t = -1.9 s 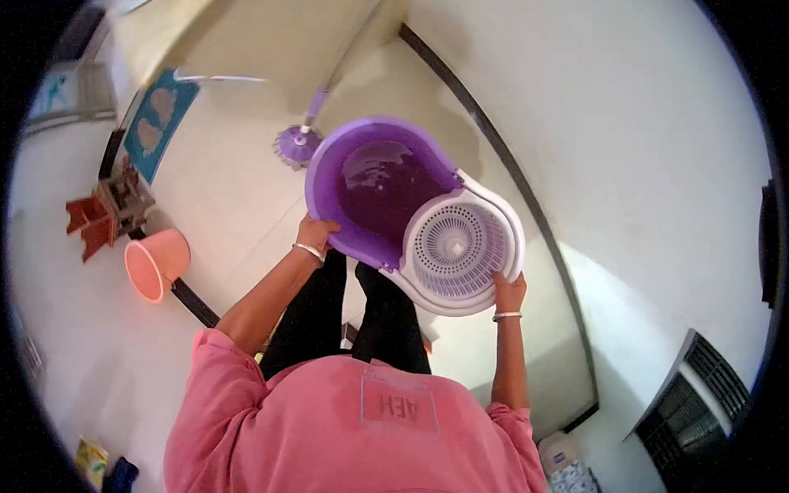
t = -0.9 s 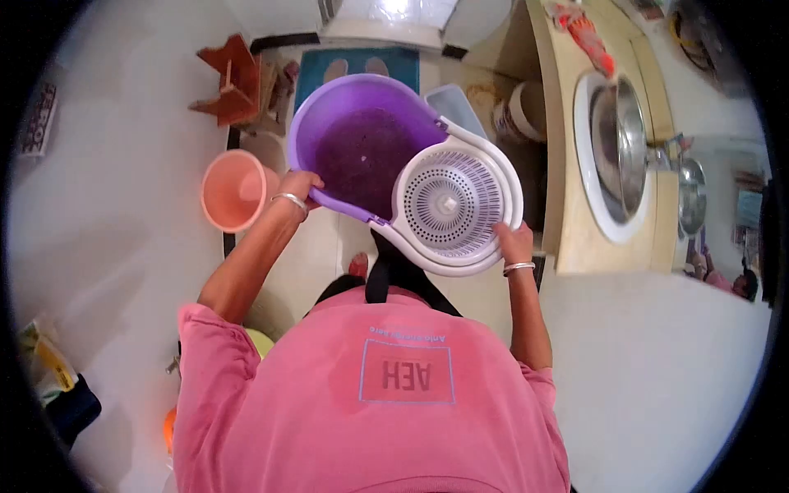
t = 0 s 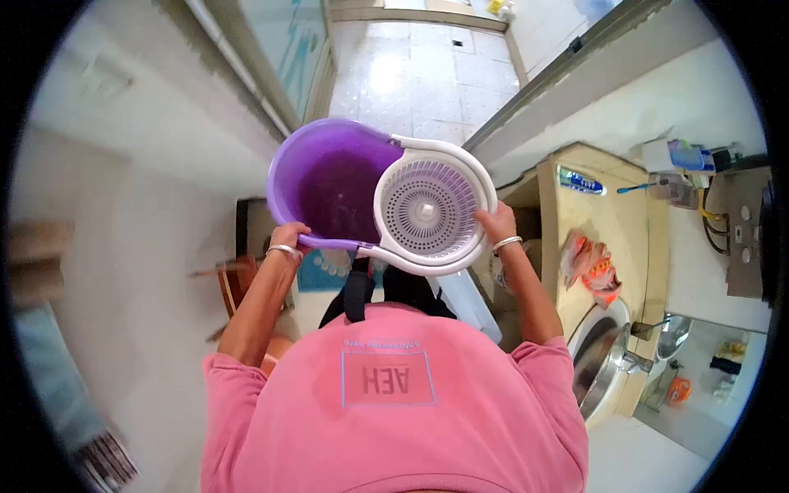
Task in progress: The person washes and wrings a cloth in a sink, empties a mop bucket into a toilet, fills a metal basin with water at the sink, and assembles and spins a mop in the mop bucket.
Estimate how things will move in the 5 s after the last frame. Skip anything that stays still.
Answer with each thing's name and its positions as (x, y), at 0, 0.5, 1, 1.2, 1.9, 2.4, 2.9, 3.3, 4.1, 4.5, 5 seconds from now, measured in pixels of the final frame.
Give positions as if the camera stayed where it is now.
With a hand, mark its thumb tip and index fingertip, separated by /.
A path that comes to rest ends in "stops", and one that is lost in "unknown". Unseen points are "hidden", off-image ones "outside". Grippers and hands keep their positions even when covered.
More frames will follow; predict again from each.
purple mop bucket with white spinner basket: (380, 197) (378, 85) (423, 28) (438, 22) (471, 1) outside outside (461, 1) outside stops
left hand: (303, 226)/(302, 227) (305, 98)/(302, 98) (361, 25)/(358, 25) (383, 16)/(381, 16) outside outside outside (430, 4)/(429, 5) outside (429, 1)/(420, 2) outside/(422, 1)
right hand: (474, 213)/(475, 205) (468, 112)/(472, 116) (494, 66)/(499, 72) (503, 52)/(507, 60) (523, 18)/(526, 25) (516, 5)/(518, 10) (503, 5)/(506, 9) (487, 0)/(491, 5) outside outside outside

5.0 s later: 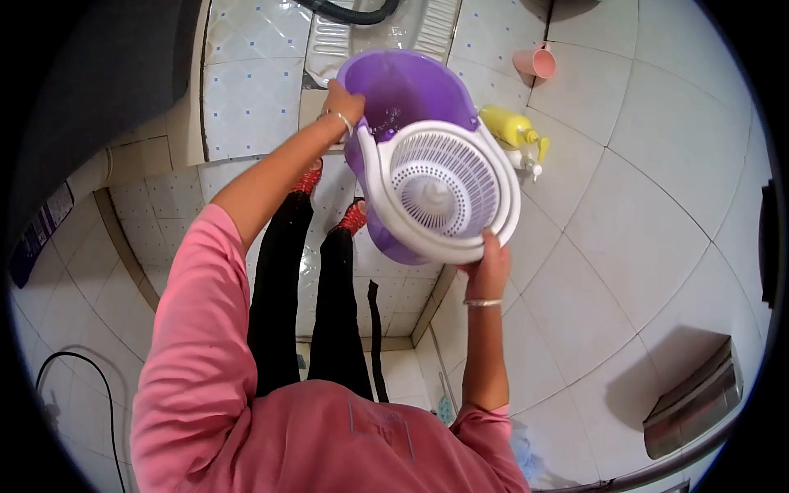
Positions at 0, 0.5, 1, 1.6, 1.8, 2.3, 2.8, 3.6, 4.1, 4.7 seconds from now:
purple mop bucket with white spinner basket: (422, 154) (403, 173) (418, 151) (409, 96) (407, 86) (400, 85) (385, 133) (381, 195) (395, 188) (425, 226)
left hand: (356, 94)/(335, 82) (337, 132)/(317, 108) (344, 90)/(333, 83) (297, 134)/(293, 131) (257, 203)/(252, 200) (233, 242)/(229, 237) (232, 268)/(230, 261) (239, 317)/(240, 310) (240, 323)/(242, 315) (345, 370)/(351, 366)
right hand: (489, 229)/(480, 229) (447, 269)/(443, 265) (501, 223)/(500, 221) (497, 17)/(497, 42) outside/(488, 17) outside/(479, 14) (462, 121)/(450, 93) (408, 283)/(404, 280) (435, 272)/(432, 270) (476, 249)/(453, 224)

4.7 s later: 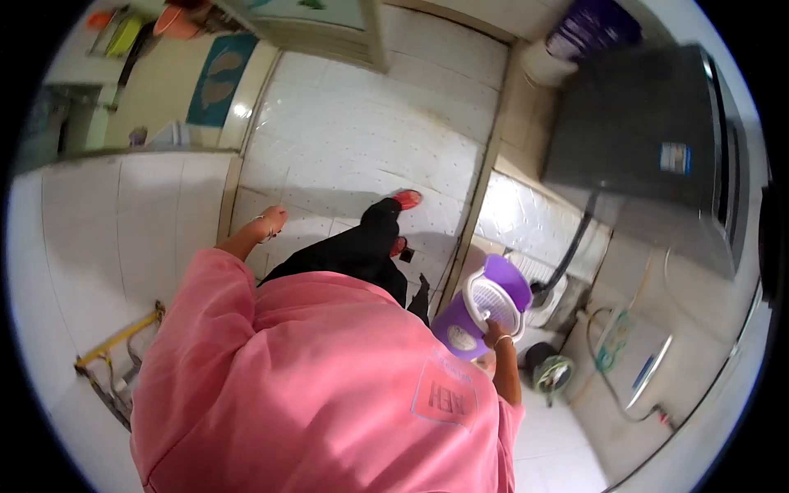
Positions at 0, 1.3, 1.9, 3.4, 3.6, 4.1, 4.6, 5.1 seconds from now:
purple mop bucket with white spinner basket: (485, 308) (111, 61) (113, 58) (87, 93) (81, 107) (75, 133) (77, 151) (88, 169)
left hand: (286, 212)/(285, 219) (213, 209)/(219, 209) (215, 160)/(224, 159) (145, 134)/(151, 133) (139, 133)/(145, 132) (129, 102)/(135, 100) (123, 93)/(129, 91) (108, 83)/(112, 79)
right hand: (482, 336)/(485, 321) (183, 38)/(182, 43) (159, 26)/(160, 32) (105, 73)/(106, 78) (97, 89)/(98, 93) (89, 116)/(91, 120) (89, 138)/(89, 141) (104, 158)/(104, 159)

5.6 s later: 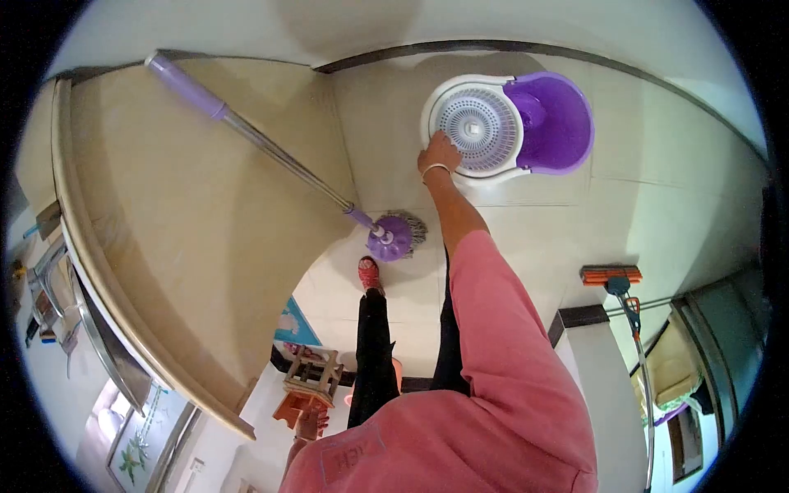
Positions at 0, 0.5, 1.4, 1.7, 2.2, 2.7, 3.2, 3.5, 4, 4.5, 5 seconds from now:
purple mop bucket with white spinner basket: (508, 126) (531, 167) stops
stainless steel basin: (99, 345) (99, 345) (99, 345) (134, 293) (137, 321) (142, 346) (146, 332) (145, 349) (147, 350) (143, 314) (174, 367)
chrome faucet lever: (37, 281) (37, 281) (37, 281) (37, 281) (37, 281) (37, 281) (37, 281) (36, 257) (34, 284) stops
left hand: (315, 410)/(318, 407) (334, 402)/(344, 396) (128, 360)/(145, 331) (149, 337)/(157, 322) (169, 341)/(173, 328) (171, 356)/(176, 342) (173, 360)/(170, 341) (174, 371)/(170, 352) (173, 367)/(172, 352) (136, 368)/(136, 367) (147, 388)/(149, 385)
right hand: (430, 151)/(441, 139) (458, 190)/(470, 179) (166, 337)/(173, 297) (179, 252)/(199, 242) (199, 293)/(213, 274) (206, 323)/(222, 300) (64, 273)/(30, 247) (78, 242)/(56, 222) (194, 300)/(212, 289) (168, 361)/(185, 344) (304, 464)/(310, 435)

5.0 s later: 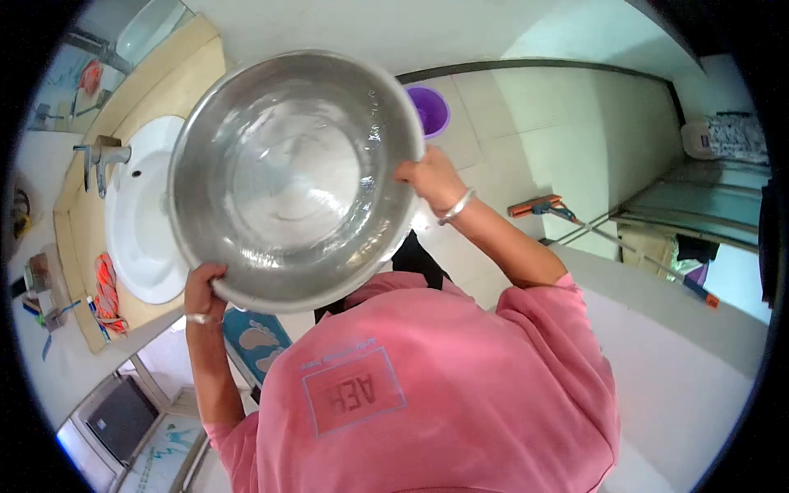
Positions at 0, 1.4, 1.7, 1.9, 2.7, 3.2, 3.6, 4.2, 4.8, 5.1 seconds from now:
stainless steel basin: (296, 181) (463, 153) (469, 137) (471, 114) (477, 93) (280, 205) (182, 299) (166, 273) stops
chrome faucet lever: (89, 161) (89, 161) (89, 161) (89, 161) (89, 161) (89, 161) (89, 161) (89, 161) (89, 161) (98, 178)
left hand: (219, 265)/(222, 263) (312, 311)/(306, 309) (311, 328)/(307, 326) (314, 326)/(310, 324) (277, 349)/(274, 345) (204, 370)/(201, 367) (163, 368)/(166, 353) (156, 332)/(151, 320) (104, 249)/(84, 236) (113, 195)/(96, 178)
right hand: (399, 170)/(396, 166) (505, 166)/(504, 168) (507, 137)/(510, 141) (500, 108)/(509, 104) (537, 95)/(540, 98) (389, 245)/(389, 240) (223, 268)/(233, 266) (193, 273)/(207, 266) (394, 291)/(391, 284) (466, 331)/(465, 327)

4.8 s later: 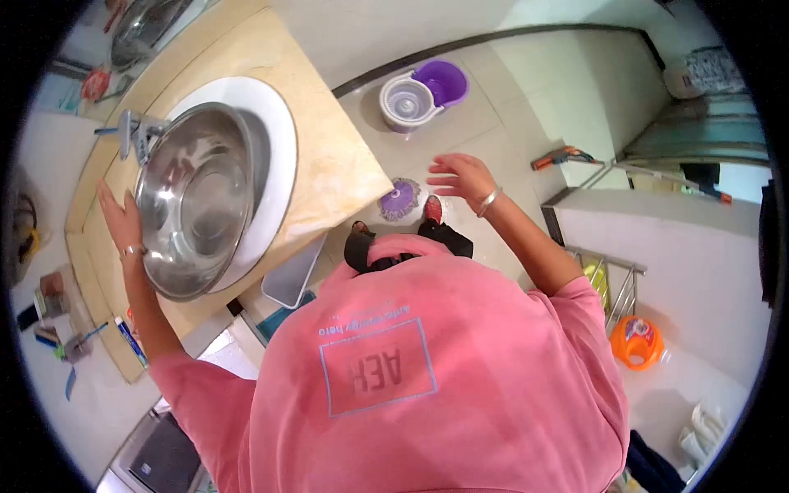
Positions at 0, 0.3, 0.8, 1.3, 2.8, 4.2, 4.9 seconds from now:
purple spin mop with steel handle: (397, 197) (397, 197) (397, 197) (397, 197) (327, 151) (593, 145) (604, 47)
chrome faucet lever: (126, 132) (121, 132) (116, 136) (113, 147) (107, 113) stops
left hand: (126, 193)/(103, 181) (134, 157)/(117, 138) (138, 164)/(117, 146) (122, 164)/(118, 169) (317, 99)/(303, 106) (591, 112)/(580, 103) outside
right hand: (449, 161)/(442, 164) (517, 235)/(514, 235) (514, 236)/(510, 237) (523, 237)/(521, 235) (528, 303)/(525, 307) unknown

